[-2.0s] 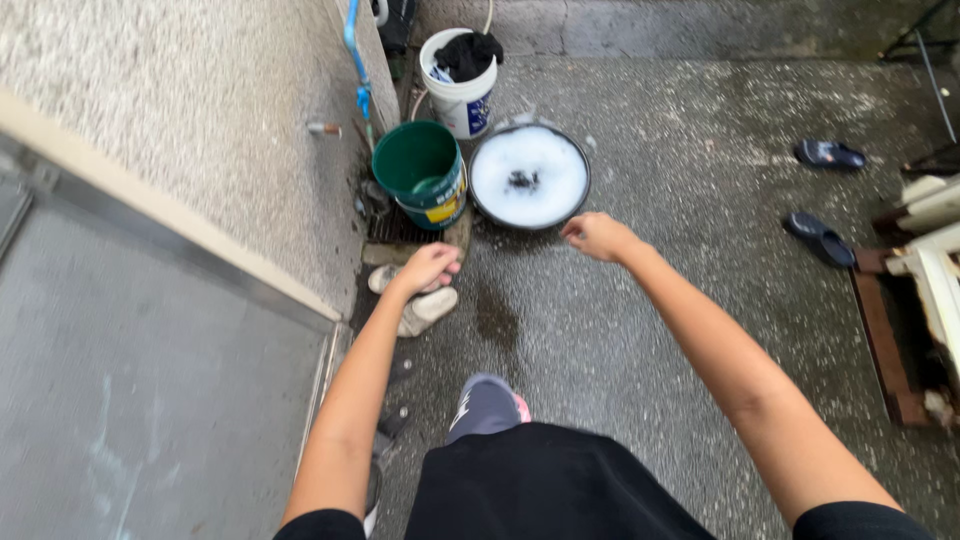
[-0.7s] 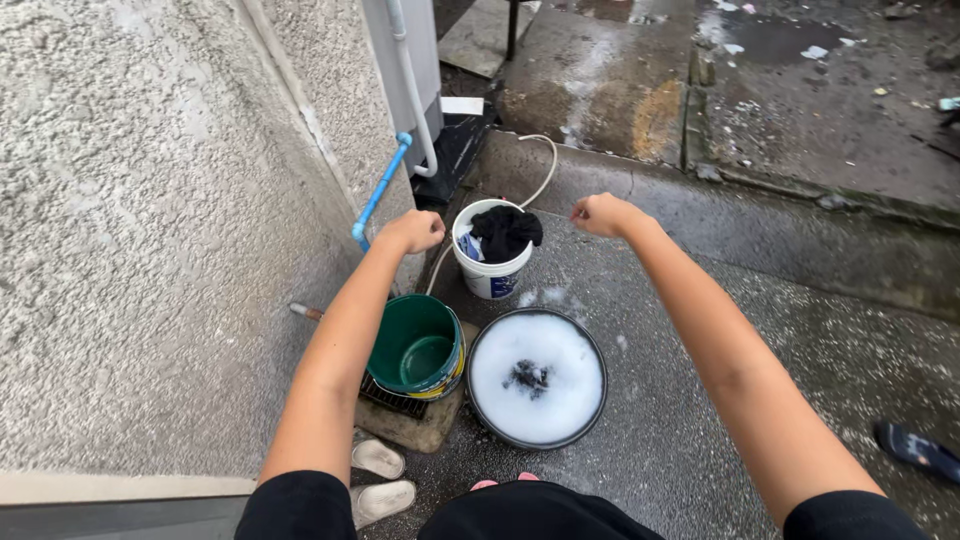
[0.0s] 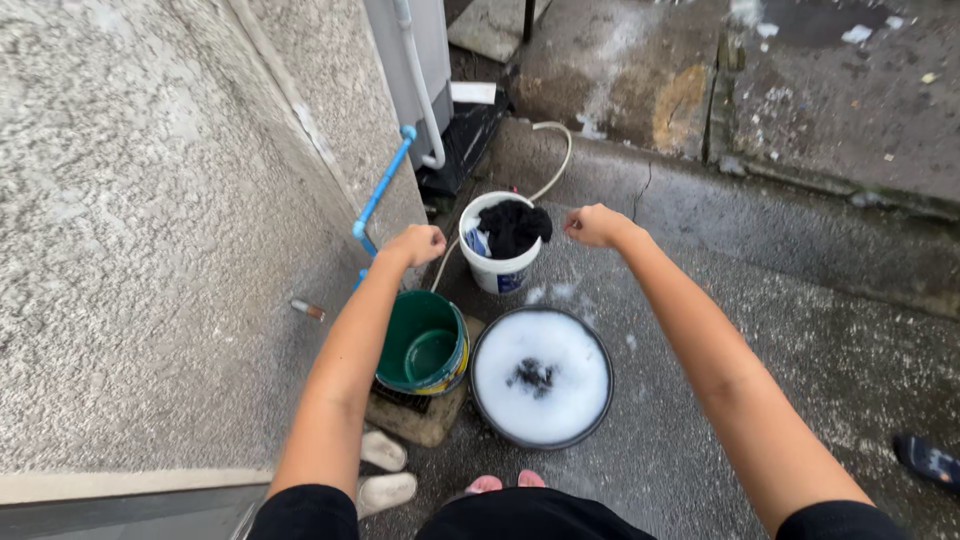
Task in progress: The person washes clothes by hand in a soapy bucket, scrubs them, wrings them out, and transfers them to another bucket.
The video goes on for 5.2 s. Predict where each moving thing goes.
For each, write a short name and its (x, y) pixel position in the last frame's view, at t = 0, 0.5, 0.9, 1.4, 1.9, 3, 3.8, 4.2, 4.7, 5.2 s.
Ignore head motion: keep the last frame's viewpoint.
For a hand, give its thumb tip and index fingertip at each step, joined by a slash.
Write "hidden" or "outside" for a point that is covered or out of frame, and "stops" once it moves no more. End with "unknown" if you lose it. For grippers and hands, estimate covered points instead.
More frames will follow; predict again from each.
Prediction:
left hand: (441, 247)/(440, 242) (479, 325)/(479, 312) (501, 358)/(503, 355) (515, 380)/(509, 374) (502, 367)/(505, 364) (515, 385)/(509, 383) (509, 364)/(509, 359) (499, 338)/(496, 344) (535, 350)/(535, 334) (514, 365)/(509, 353)
right hand: (571, 232)/(567, 227) (569, 324)/(566, 321) (562, 370)/(561, 365) (527, 376)/(534, 369) (543, 375)/(548, 374) (539, 400)/(547, 398) (585, 369)/(595, 375) (581, 375)/(599, 363) (542, 394)/(557, 388) (535, 367)/(529, 376)

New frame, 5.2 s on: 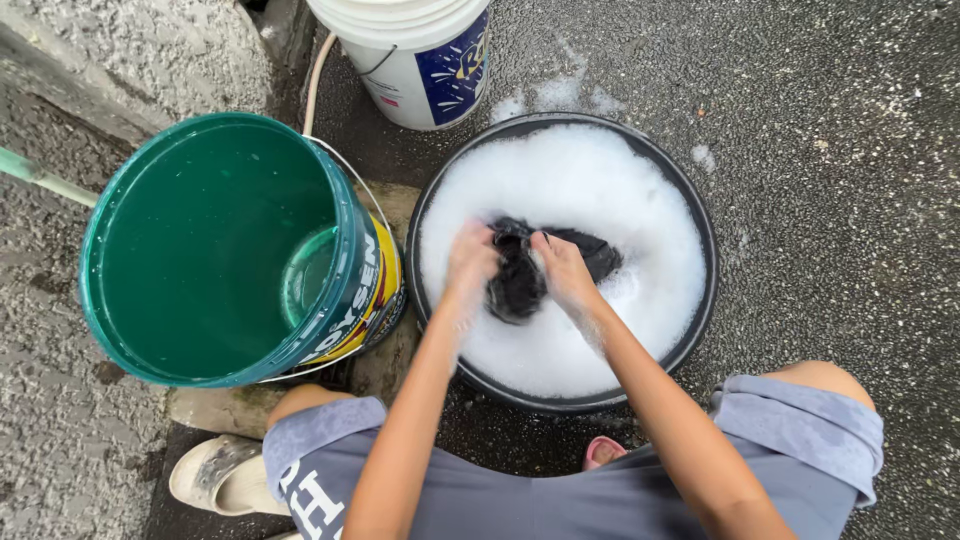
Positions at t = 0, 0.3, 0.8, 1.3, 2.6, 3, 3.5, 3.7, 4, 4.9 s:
black garment: (528, 267) (538, 283) (513, 286) (490, 269) (544, 280) (519, 253) (509, 259) (526, 292) (536, 296) (526, 276)
left hand: (490, 242)/(475, 220) (508, 256)/(509, 245) (482, 259)/(487, 252) (434, 295)/(461, 246) (469, 275)/(477, 267) (479, 217)/(511, 209) (505, 246)/(506, 238) (496, 329)/(490, 317) (473, 311)/(472, 299) (480, 264)/(483, 255)
right hand: (534, 236)/(526, 257) (520, 258)/(513, 262) (515, 257)/(530, 274) (521, 234)/(532, 254) (628, 268)/(617, 269) (572, 223)/(546, 233) (514, 266)/(529, 268) (540, 345)/(544, 333) (585, 315)/(587, 310) (520, 306)/(529, 302)

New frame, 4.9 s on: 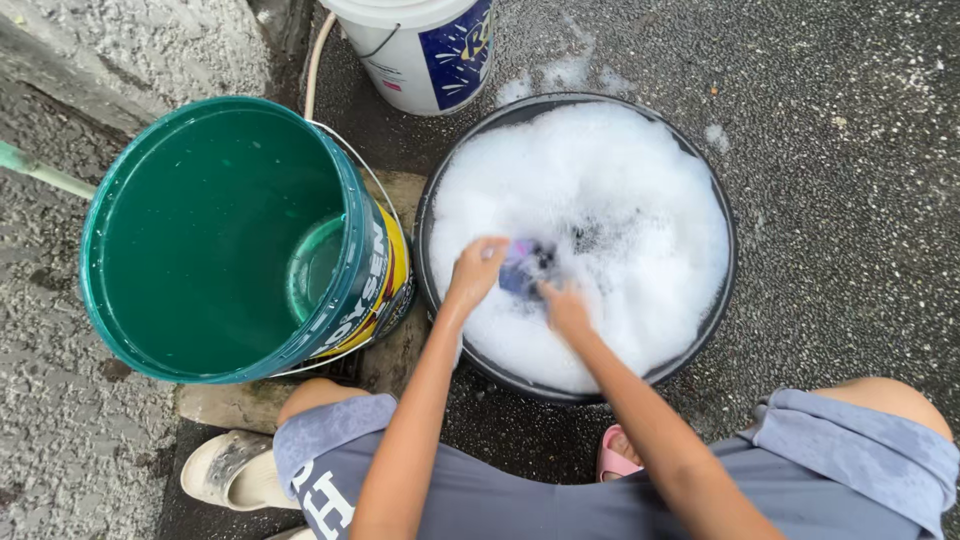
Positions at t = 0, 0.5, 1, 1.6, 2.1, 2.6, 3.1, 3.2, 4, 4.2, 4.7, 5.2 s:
black garment: (546, 262) (579, 200) (568, 248) (545, 255) (551, 232) (556, 256) (527, 258) (552, 231) (514, 194) (503, 199) (499, 240) (529, 251)
left hand: (503, 249)/(505, 241) (508, 249)/(523, 240) (553, 237)/(558, 243) (514, 266)/(513, 267) (575, 246)/(555, 232) (504, 268)/(471, 253) (527, 236)/(542, 229) (526, 218)/(534, 227) (439, 116)/(459, 116) (448, 163)/(467, 161) (430, 202)/(490, 195) (509, 213)/(546, 216)
right hand: (541, 293)/(550, 288) (638, 186)/(627, 171) (593, 200)/(597, 223) (579, 261)/(598, 266) (544, 237)/(563, 254) (559, 280)/(573, 251) (539, 252)/(545, 232) (570, 224)/(578, 203) (570, 229)/(571, 214) (585, 193)/(590, 184) (560, 293)/(577, 255) (570, 276)/(585, 235)

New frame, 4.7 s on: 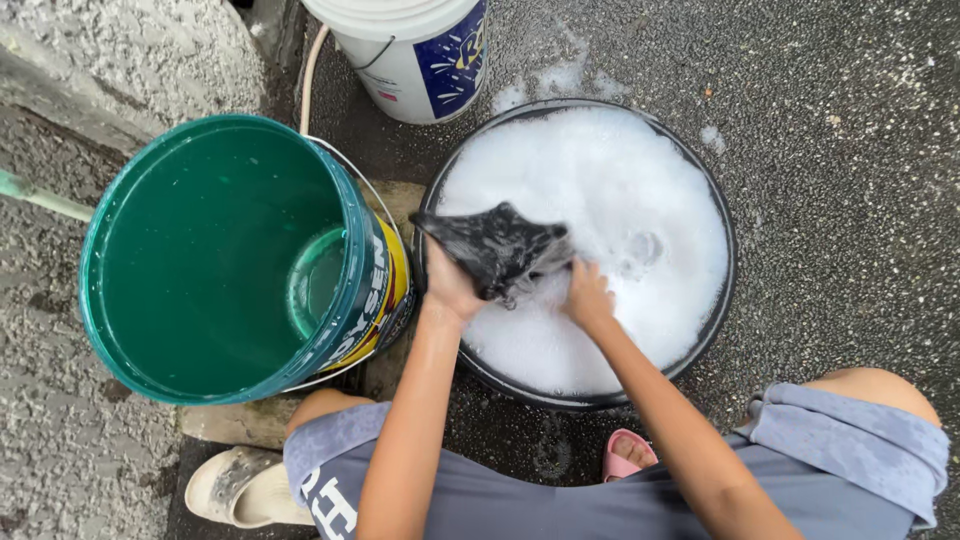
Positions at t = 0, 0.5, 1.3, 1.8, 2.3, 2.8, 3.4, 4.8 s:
black garment: (498, 249) (529, 260) (537, 252) (523, 254) (540, 222) (542, 249) (507, 224) (521, 238)
left hand: (429, 213)/(490, 205) (509, 222)/(545, 224) (520, 246)/(539, 248) (465, 261)/(510, 264) (499, 206)/(516, 195) (487, 239)/(490, 240) (413, 191)/(485, 176) (523, 213)/(534, 201)
right hand: (560, 302)/(577, 262) (570, 285)/(584, 242) (538, 197)/(544, 224) (580, 283)/(595, 240) (540, 227)/(572, 192) (594, 236)/(604, 214) (568, 241)/(573, 217) (518, 208)/(518, 211)

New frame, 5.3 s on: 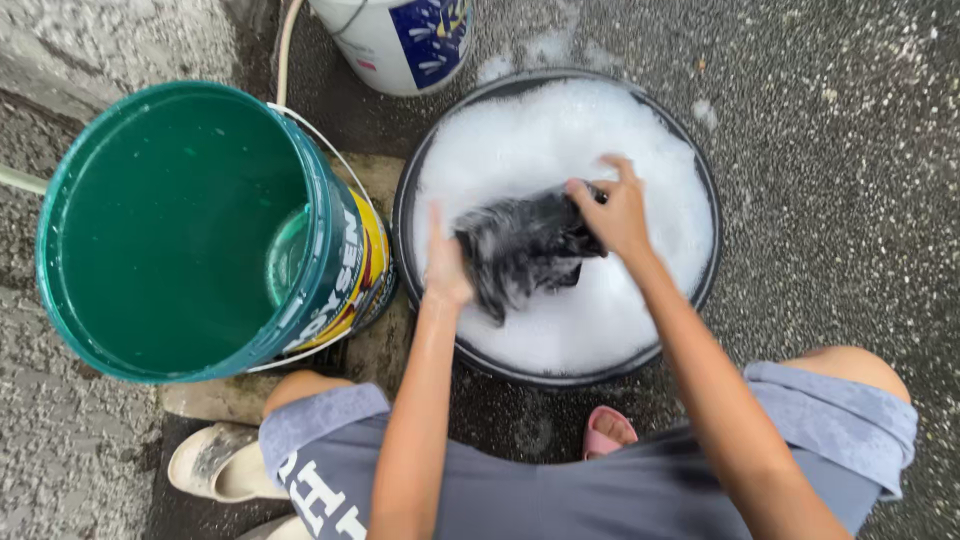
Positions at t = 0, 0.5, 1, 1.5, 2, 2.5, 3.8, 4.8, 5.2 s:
black garment: (525, 247) (520, 200) (510, 248) (510, 248) (503, 228) (523, 241) (561, 245) (520, 212) (531, 217)
left hand: (459, 226)/(490, 227) (442, 174)/(486, 159) (515, 222)/(525, 213) (465, 207)/(510, 210) (481, 227)/(513, 226) (429, 227)/(432, 247) (482, 214)/(491, 201) (506, 199)/(519, 184) (445, 193)/(465, 192)
right hand: (570, 199)/(586, 200) (564, 223)/(596, 190) (504, 242)/(514, 225) (550, 301)/(553, 274) (468, 251)/(480, 237) (618, 213)/(642, 213) (638, 156)/(626, 181) (514, 214)/(529, 195) (576, 227)/(589, 193)

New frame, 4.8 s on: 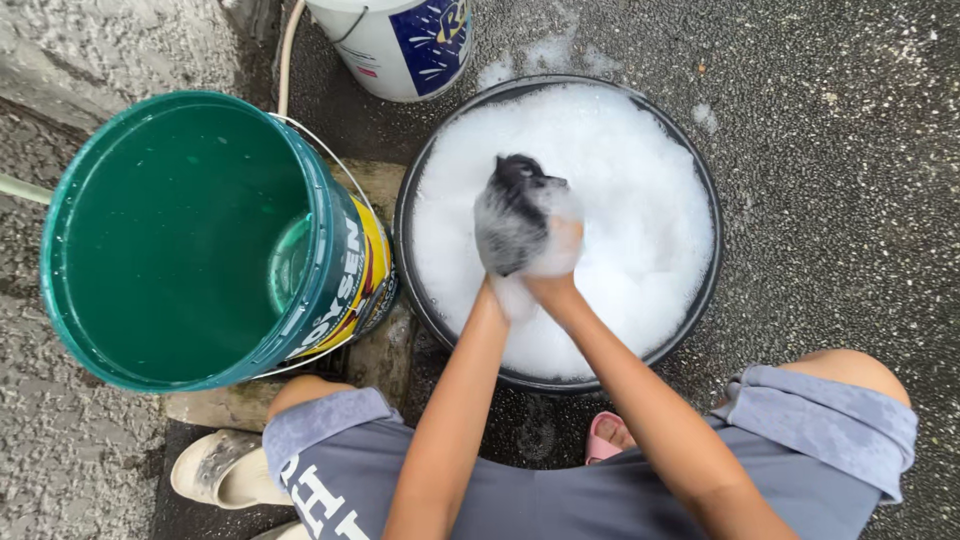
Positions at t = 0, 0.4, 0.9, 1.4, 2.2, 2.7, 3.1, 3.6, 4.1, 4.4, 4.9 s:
black garment: (522, 214) (532, 219) (529, 256) (589, 187) (546, 183) (517, 196) (521, 195) (516, 208) (520, 268) (506, 215) (203, 159)
left hand: (507, 202)/(520, 187) (447, 198)/(467, 196) (491, 272)/(452, 244) (532, 190)/(504, 159) (490, 182)/(500, 169) (481, 169)/(502, 160) (495, 189)/(506, 175) (481, 196)/(504, 189) (526, 245)/(539, 252) (462, 233)/(487, 222) (405, 232)/(412, 207)
right hand: (516, 217)/(530, 197) (578, 228)/(589, 194) (590, 281)/(607, 262) (650, 164)/(651, 167) (536, 210)/(572, 173) (560, 247)/(529, 228) (556, 182)/(534, 175) (538, 209)/(535, 177) (537, 275)/(512, 263) (525, 212)/(504, 181) (178, 118)/(177, 88)

